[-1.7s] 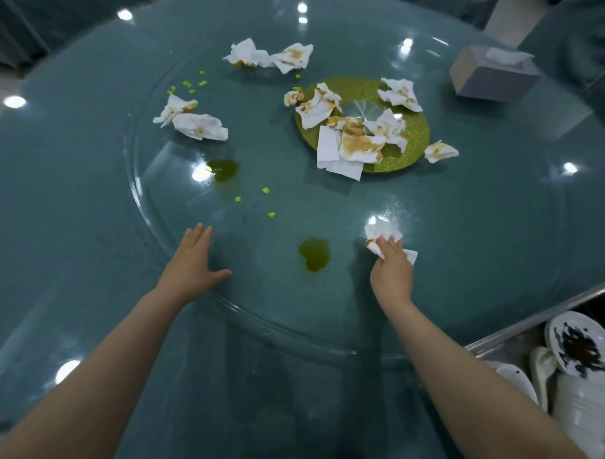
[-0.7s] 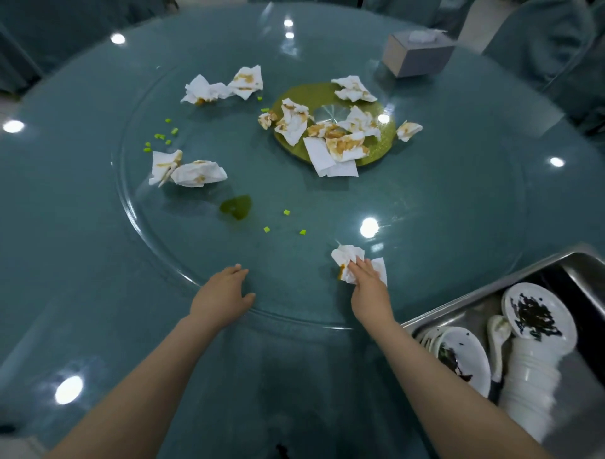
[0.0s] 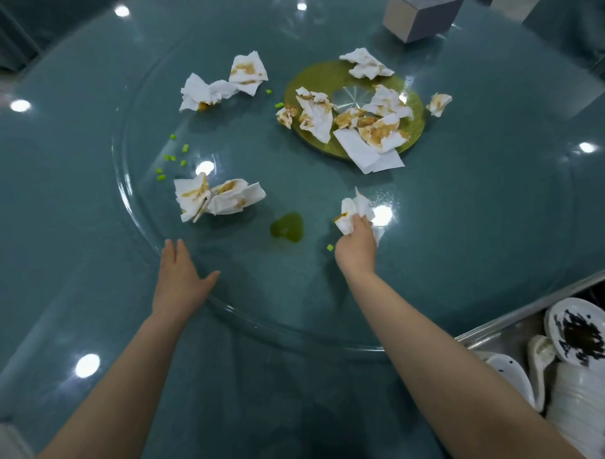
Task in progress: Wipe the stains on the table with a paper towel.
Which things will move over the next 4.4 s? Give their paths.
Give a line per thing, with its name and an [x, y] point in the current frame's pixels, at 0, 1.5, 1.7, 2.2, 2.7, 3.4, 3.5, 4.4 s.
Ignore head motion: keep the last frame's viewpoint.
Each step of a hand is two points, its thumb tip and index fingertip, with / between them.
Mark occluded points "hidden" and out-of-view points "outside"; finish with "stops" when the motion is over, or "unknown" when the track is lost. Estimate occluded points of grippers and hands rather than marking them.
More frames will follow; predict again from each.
white paper towel: [357, 216] [359, 264] [361, 253] [327, 235] [342, 257] [386, 228] [381, 228] [376, 272]
left hand: [216, 270]/[174, 237] [217, 257]/[190, 234] [224, 265]/[188, 222] [230, 267]/[194, 224] [248, 283]/[209, 237] [261, 310]/[234, 249] [262, 312]/[236, 250] [266, 319]/[244, 254]
right hand: [353, 243]/[351, 215] [358, 267]/[360, 249] [365, 252]/[367, 240] [333, 234]/[332, 224] [348, 269]/[342, 251] [402, 243]/[391, 230] [398, 250]/[383, 232] [377, 285]/[370, 274]

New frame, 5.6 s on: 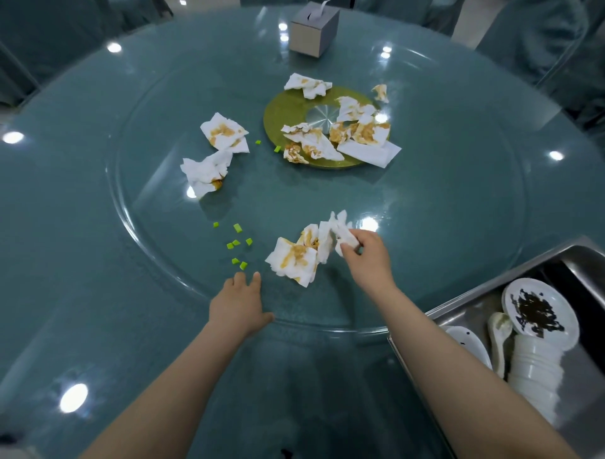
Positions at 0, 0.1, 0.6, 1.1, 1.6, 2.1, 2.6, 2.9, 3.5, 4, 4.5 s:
round glass turntable: [323, 118] [322, 118] [321, 117] [321, 118] [317, 115] [318, 117] [323, 120] [329, 123] [347, 129] stops
white paper towel: [343, 233] [329, 229] [327, 260] [317, 270] [287, 237] [290, 257] [339, 261] [393, 274] [529, 329] [498, 345] [498, 345]
sauce-stained tissue clump: [299, 255] [302, 257] [323, 268] [315, 274] [283, 242] [287, 261] [339, 260] [391, 273] [520, 324] [493, 339] [493, 339]
left hand: [277, 309]/[256, 263] [280, 311]/[262, 267] [298, 316]/[293, 284] [252, 296]/[242, 261] [217, 284]/[203, 249] [221, 291]/[210, 258] [249, 313]/[241, 272] [268, 325]/[262, 282] [310, 336]/[301, 291] [327, 337]/[319, 294] [319, 316]/[309, 277]
right hand: [345, 243]/[340, 232] [323, 241]/[330, 223] [332, 281]/[320, 257] [317, 278]/[318, 263] [257, 256]/[264, 226] [281, 267]/[285, 258] [334, 266]/[339, 266] [384, 276]/[387, 279] [520, 327]/[524, 337] [519, 318]/[503, 314] [424, 291]/[419, 277]

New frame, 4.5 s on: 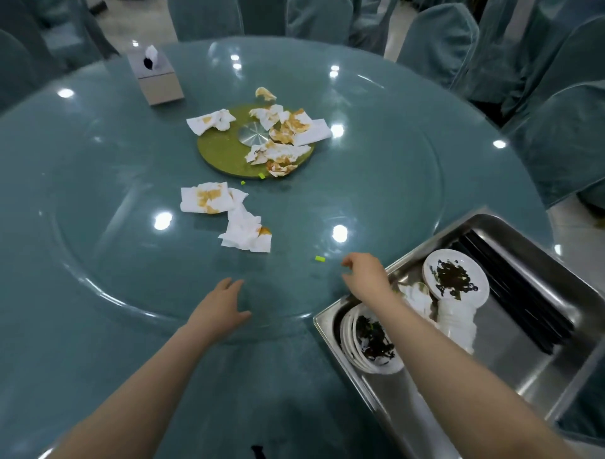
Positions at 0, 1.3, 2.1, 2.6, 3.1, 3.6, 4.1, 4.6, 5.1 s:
round glass turntable: [254, 134] [252, 133] [239, 127] [240, 131] [238, 130] [245, 131] stops
crumpled white tissue: [245, 231] [245, 231] [256, 242] [252, 210] [233, 211] [240, 186] [244, 187] [217, 186] hidden
tissue with orange stain: [210, 198] [210, 198] [210, 198] [202, 196] [200, 195] [208, 171] [220, 161] [192, 165] [217, 172]
long crumpled stained tissue: [278, 153] [278, 153] [278, 153] [278, 153] [278, 153] [278, 153] [256, 157] [228, 157] hidden
green vegetable piece: [320, 258] [396, 292] hidden hidden hidden hidden hidden hidden hidden
left hand: [250, 311]/[241, 277] [236, 298]/[232, 271] [186, 251]/[176, 226] [171, 218]/[153, 202] [153, 207]/[142, 190] [141, 187]/[131, 170] [173, 174]/[165, 157] [168, 180]/[151, 161] [189, 181]/[170, 166]
right hand: [347, 272]/[344, 261] [395, 296]/[398, 288] [255, 240]/[238, 218] [217, 192]/[217, 184] [214, 198]/[201, 191] [223, 171]/[212, 166] [217, 173]/[217, 163] [196, 168]/[189, 164] [230, 174]/[219, 170]

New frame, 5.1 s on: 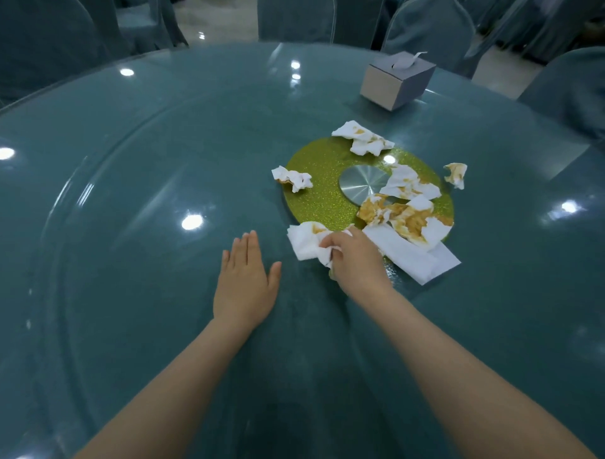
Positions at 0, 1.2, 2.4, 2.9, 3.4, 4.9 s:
tissue with orange stain: [311, 241] [351, 212] [454, 241] [446, 246] [423, 203] outside
folded napkin with soiled tissue: [411, 237] [353, 206] [438, 240] [422, 247] [400, 207] [540, 324]
pair of stained tissues: [388, 162] [388, 162] [388, 162] [388, 162] [470, 195] outside
left hand: [274, 257]/[248, 226] [298, 232]/[289, 198] [315, 219]/[296, 183] [325, 219]/[304, 182] [372, 262]/[338, 203] [410, 334]/[390, 245]
right hand: [336, 255]/[320, 245] [359, 218]/[352, 210] [439, 253]/[440, 244] [429, 261]/[430, 242] [397, 222]/[415, 192] [516, 320]/[587, 336]

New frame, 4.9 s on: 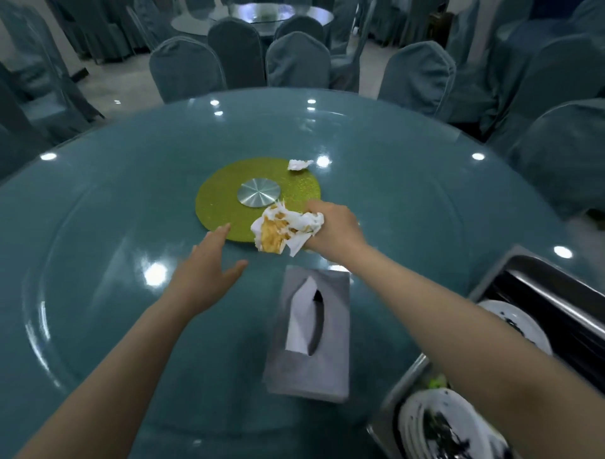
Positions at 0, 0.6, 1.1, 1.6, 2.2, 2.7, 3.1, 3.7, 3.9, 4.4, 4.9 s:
tissue with orange stain: [285, 228] [502, 337] [515, 387] [524, 391] stops
folded napkin with soiled tissue: [279, 230] [507, 346] [545, 421] hidden hidden hidden hidden hidden hidden hidden hidden
pair of stained tissues: [291, 228] [520, 347] [533, 401] hidden hidden hidden hidden hidden hidden hidden hidden
small white tissue scrap: [300, 165] [300, 165] [300, 165] [300, 165] [300, 165] [292, 215] [279, 240] [302, 319] [349, 319] [517, 373] hidden
left hand: [244, 259]/[226, 221] [402, 334]/[381, 280] [440, 372]/[423, 320] [318, 323]/[304, 286] [285, 318]/[242, 283] [226, 334]/[199, 282] [186, 321]/[177, 281] [222, 342]/[231, 301] [275, 353]/[279, 308] [446, 405]/[436, 356] outside
right hand: [294, 235]/[314, 230] [520, 367]/[530, 340] [505, 382]/[496, 330] [402, 299]/[399, 283] [310, 249]/[309, 234] [283, 235]/[289, 223] [293, 249]/[280, 248] [317, 321]/[306, 321] [365, 322]/[351, 322] [522, 379]/[530, 382] outside

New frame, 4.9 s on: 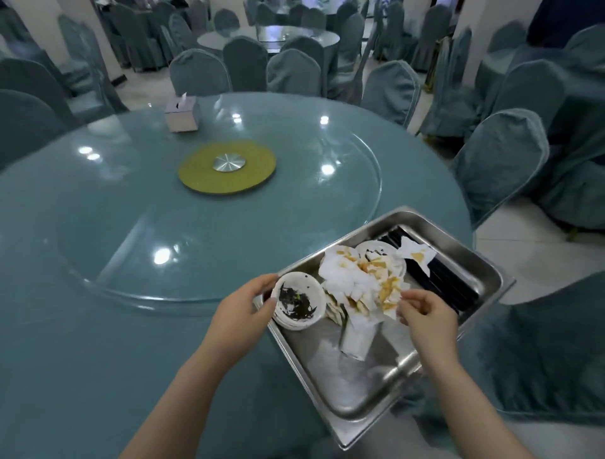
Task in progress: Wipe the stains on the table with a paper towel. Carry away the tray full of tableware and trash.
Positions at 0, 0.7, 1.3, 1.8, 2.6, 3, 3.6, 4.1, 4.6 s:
steel tray of tableware: [378, 312] [378, 312] [378, 312] [378, 312] [378, 312] [378, 312] [378, 312] [378, 312] [318, 367]
small stained tissue wad: hidden [313, 232] [313, 232] [268, 233] hidden hidden hidden hidden hidden
left hand: [274, 296]/[282, 275] [258, 376]/[260, 351] [361, 272]/[360, 257] [274, 242]/[266, 230] [360, 254]/[357, 238] [328, 291]/[327, 279] [409, 375]/[433, 387] [450, 447]/[441, 432] outside
right hand: [399, 304]/[400, 294] [382, 305]/[377, 293] [432, 248]/[432, 243] [399, 240]/[393, 236] [392, 248]/[386, 244] [428, 244]/[423, 240] [459, 253]/[440, 242] [464, 294]/[462, 254] [442, 358]/[432, 315]

